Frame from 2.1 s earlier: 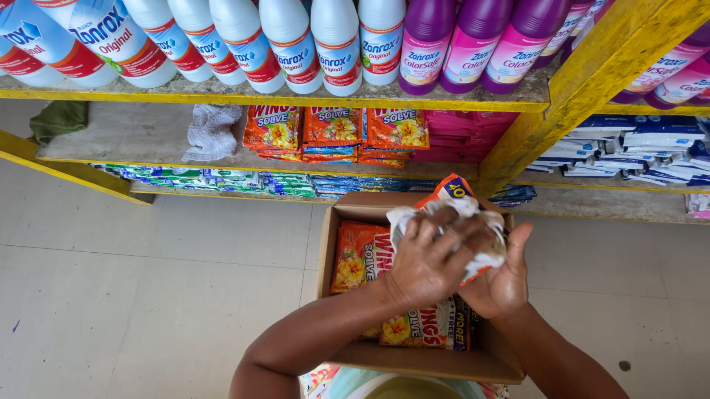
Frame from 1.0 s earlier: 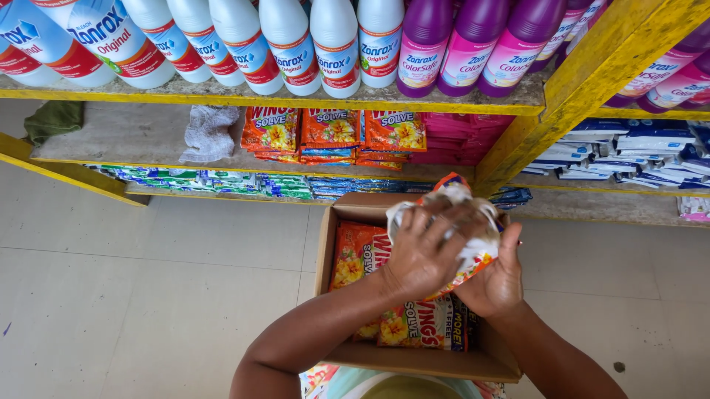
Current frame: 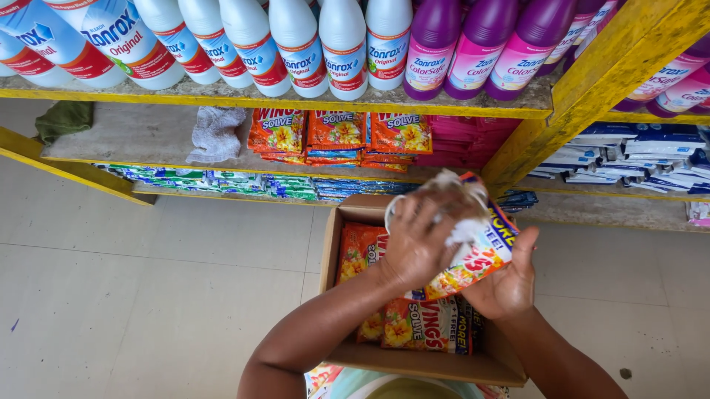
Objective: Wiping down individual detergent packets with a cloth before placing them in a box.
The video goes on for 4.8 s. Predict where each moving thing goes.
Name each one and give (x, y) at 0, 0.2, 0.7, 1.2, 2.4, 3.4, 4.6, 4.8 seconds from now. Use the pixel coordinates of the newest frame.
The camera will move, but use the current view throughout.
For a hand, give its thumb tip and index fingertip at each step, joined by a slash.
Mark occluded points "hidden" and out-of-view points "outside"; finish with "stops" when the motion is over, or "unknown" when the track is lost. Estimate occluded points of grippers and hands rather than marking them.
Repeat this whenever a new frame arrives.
white wiping cloth: (455, 207) (457, 221) (455, 225) (474, 242) (458, 210) (432, 218) (460, 233) (479, 250)
strip of orange Wings detergent packets: (469, 246) (477, 227) (477, 220) (472, 215) (473, 243) (469, 239) (448, 236) (440, 233)
left hand: (467, 231)/(468, 210) (475, 246)/(475, 223) (478, 247)/(482, 231) (485, 260)/(498, 250) (473, 235)/(487, 214) (439, 237)/(433, 166) (460, 246)/(466, 210) (489, 264)/(492, 240)
right hand: (543, 228)/(469, 214) (550, 226)/(480, 209) (558, 230)/(485, 213) (555, 235)/(480, 221) (559, 237)/(474, 217) (573, 238)/(504, 202) (545, 249)/(480, 220) (522, 277)/(490, 247)

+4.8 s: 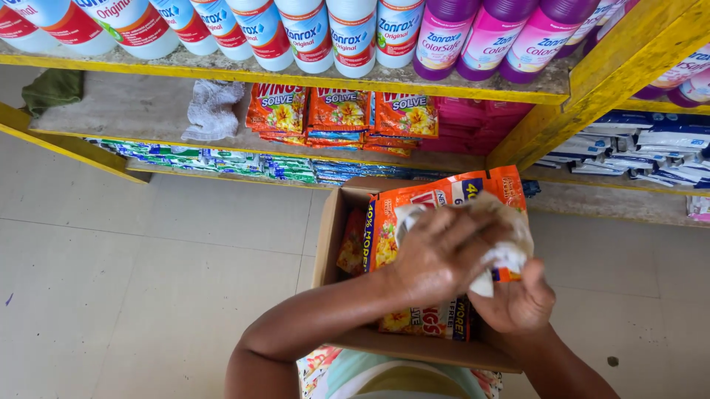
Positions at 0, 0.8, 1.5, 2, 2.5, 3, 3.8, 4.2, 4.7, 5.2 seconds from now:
white wiping cloth: (490, 238) (481, 212) (486, 216) (485, 212) (484, 215) (494, 233) (467, 202) (460, 191) (462, 191) (469, 195)
strip of orange Wings detergent packets: (449, 219) (458, 228) (456, 231) (456, 225) (455, 225) (455, 220) (464, 226) (461, 229) stops
left hand: (500, 254)/(505, 228) (478, 237)/(483, 205) (482, 233)/(487, 205) (479, 227)/(486, 201) (483, 237)/(491, 208) (487, 257)/(497, 231) (462, 227)/(465, 196) (456, 208)/(455, 182) (456, 207)/(453, 181) (463, 216)/(465, 189)
right hand: (534, 268)/(501, 236) (516, 244)/(489, 217) (490, 264)/(486, 222) (492, 251)/(485, 218) (492, 258)/(484, 220) (500, 250)/(481, 217) (507, 239)/(482, 213) stops

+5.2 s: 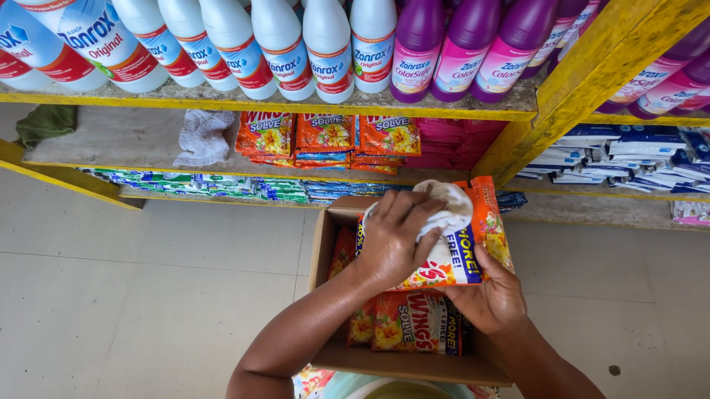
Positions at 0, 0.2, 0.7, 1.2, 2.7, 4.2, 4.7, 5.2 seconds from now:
white wiping cloth: (444, 208) (477, 250) (465, 239) (466, 242) (455, 224) (467, 252) (464, 257) (382, 227)
strip of orange Wings detergent packets: (439, 241) (435, 229) (436, 229) (434, 229) (437, 234) (423, 233) (423, 235) (447, 242)
left hand: (439, 228)/(440, 203) (476, 273)/(483, 255) (459, 263)/(466, 237) (459, 266)/(469, 238) (446, 248)/(453, 218) (463, 273)/(472, 253) (463, 291)/(465, 265) (388, 248)/(390, 217)
right hand: (480, 249)/(456, 227) (481, 256)/(461, 233) (484, 254)/(465, 235) (482, 254)/(464, 227) (488, 242)/(463, 224) (516, 239)/(460, 222) (518, 239)/(461, 222) (540, 238)/(476, 217)

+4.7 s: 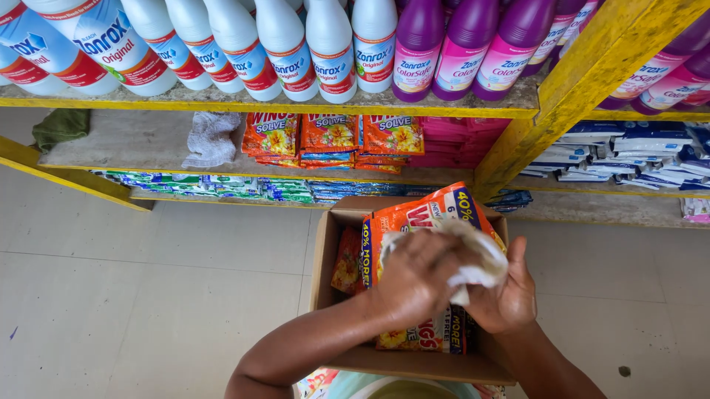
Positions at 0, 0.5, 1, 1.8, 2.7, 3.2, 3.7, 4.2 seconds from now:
white wiping cloth: (468, 255) (387, 225) (374, 259) (460, 255) (472, 265) (465, 258) (459, 261) (465, 265)
strip of orange Wings detergent packets: (427, 233) (451, 240) (442, 272) (465, 251) (455, 250) stops
left hand: (467, 289)/(470, 263) (392, 246)/(394, 216) (390, 262)/(394, 243) (480, 292)/(484, 240) (502, 300)/(512, 259) (504, 282)/(500, 250) (488, 295)/(513, 281) (494, 296)/(509, 280)
right hand: (523, 237)/(465, 220) (545, 236)/(480, 215) (581, 269)/(457, 239) (510, 243)/(468, 235) (522, 238)/(467, 218) (524, 240)/(456, 228) (531, 244)/(502, 283) (525, 240)/(471, 243)

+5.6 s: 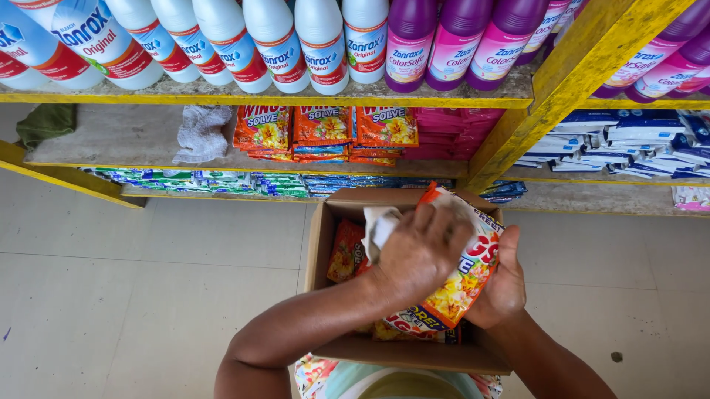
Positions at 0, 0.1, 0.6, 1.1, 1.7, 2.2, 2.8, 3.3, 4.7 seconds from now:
white wiping cloth: (410, 227) (444, 249) (447, 242) (441, 230) (412, 197) (402, 279) (342, 304) (366, 292) (416, 224)
strip of orange Wings detergent packets: (453, 260) (444, 249) (445, 255) (446, 261) (446, 266) (457, 242) (442, 263) (441, 260) (446, 259)
left hand: (452, 236)/(458, 221) (484, 275)/(492, 263) (490, 254)/(497, 247) (487, 242)/(488, 240) (447, 202)/(453, 190) (426, 291)/(445, 283) (376, 298)/(371, 290) (393, 272)/(395, 264) (423, 246)/(417, 212)
right hand: (514, 229)/(452, 217) (516, 231)/(451, 219) (521, 239)/(455, 228) (537, 238)/(466, 238) (538, 237)/(449, 213) (555, 231)/(462, 209) (545, 240)/(453, 219) (551, 262)/(438, 226) (533, 223)/(451, 209)

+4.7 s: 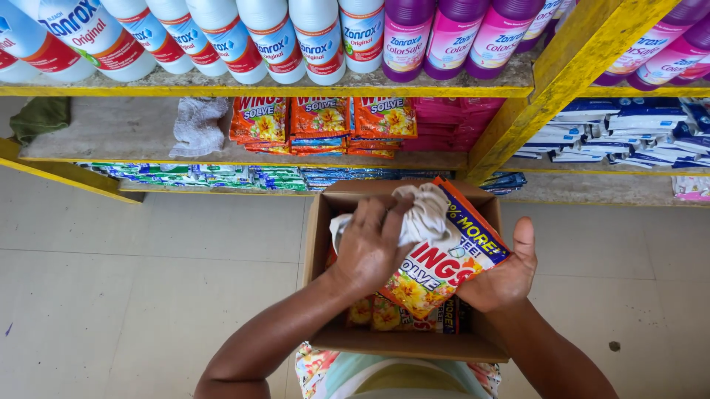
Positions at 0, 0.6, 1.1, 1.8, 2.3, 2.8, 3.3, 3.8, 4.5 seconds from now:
white wiping cloth: (413, 217) (389, 263) (348, 278) (450, 283) (429, 274) (384, 244) (416, 239) (433, 229) (390, 255)
strip of orange Wings detergent packets: (444, 253) (452, 234) (430, 268) (440, 222) (434, 227) (443, 245) (479, 254) (483, 227) (482, 221)
left hand: (420, 240)/(413, 205) (388, 277)/(379, 252) (359, 291)/(348, 254) (444, 289)/(459, 244) (464, 305)/(463, 255) (406, 260)/(408, 219) (431, 263)/(423, 213) (464, 253)/(457, 215) (391, 305)/(396, 240)
right hand: (532, 214)/(448, 201) (565, 228)/(471, 197) (446, 267)/(515, 230) (473, 235)/(443, 232) (505, 234)/(455, 213) (521, 229)/(466, 212) (468, 306)/(455, 249) (515, 253)/(461, 217) (543, 229)/(502, 198)

